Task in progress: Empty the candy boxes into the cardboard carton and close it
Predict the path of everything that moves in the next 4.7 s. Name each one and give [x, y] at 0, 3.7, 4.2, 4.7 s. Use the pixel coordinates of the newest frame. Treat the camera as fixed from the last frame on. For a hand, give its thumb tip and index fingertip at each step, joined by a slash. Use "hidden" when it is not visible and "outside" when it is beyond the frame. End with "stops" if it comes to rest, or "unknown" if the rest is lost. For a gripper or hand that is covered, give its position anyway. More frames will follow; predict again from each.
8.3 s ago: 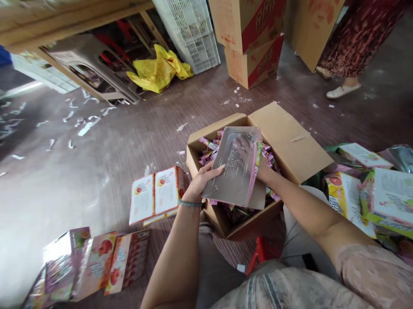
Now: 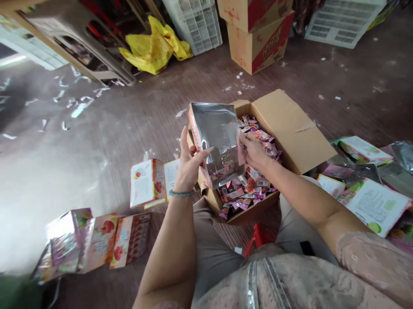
orange grapefruit candy box: [216, 143] [373, 155] [365, 183] [365, 183]
orange grapefruit candy box: [147, 182] [147, 182] [147, 182] [135, 183]
left hand: [209, 149]/[193, 128] [252, 188]/[247, 178] [173, 188]/[172, 186] [165, 185]/[159, 188]
right hand: [234, 129]/[238, 138] outside [382, 180]/[410, 178] [249, 191]/[247, 182]

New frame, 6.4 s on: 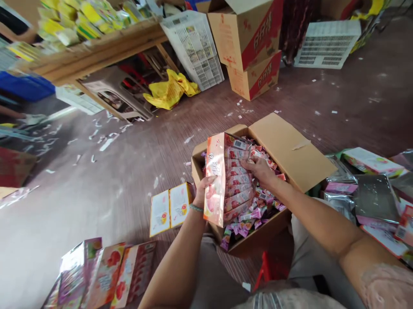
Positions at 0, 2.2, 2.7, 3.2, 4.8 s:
orange grapefruit candy box: [228, 179] [239, 175] [232, 170] [224, 165] [171, 171]
left hand: [215, 179]/[213, 180] [219, 169]/[220, 171] unknown

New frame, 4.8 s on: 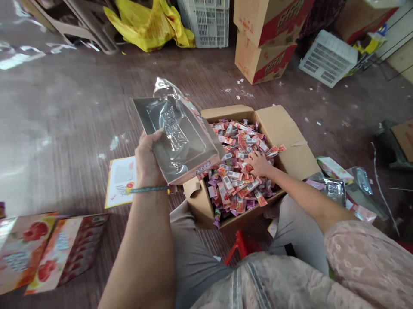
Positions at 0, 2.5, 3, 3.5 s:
left hand: [165, 134]/[162, 129] [130, 181]/[117, 190] [179, 179]/[156, 177] unknown

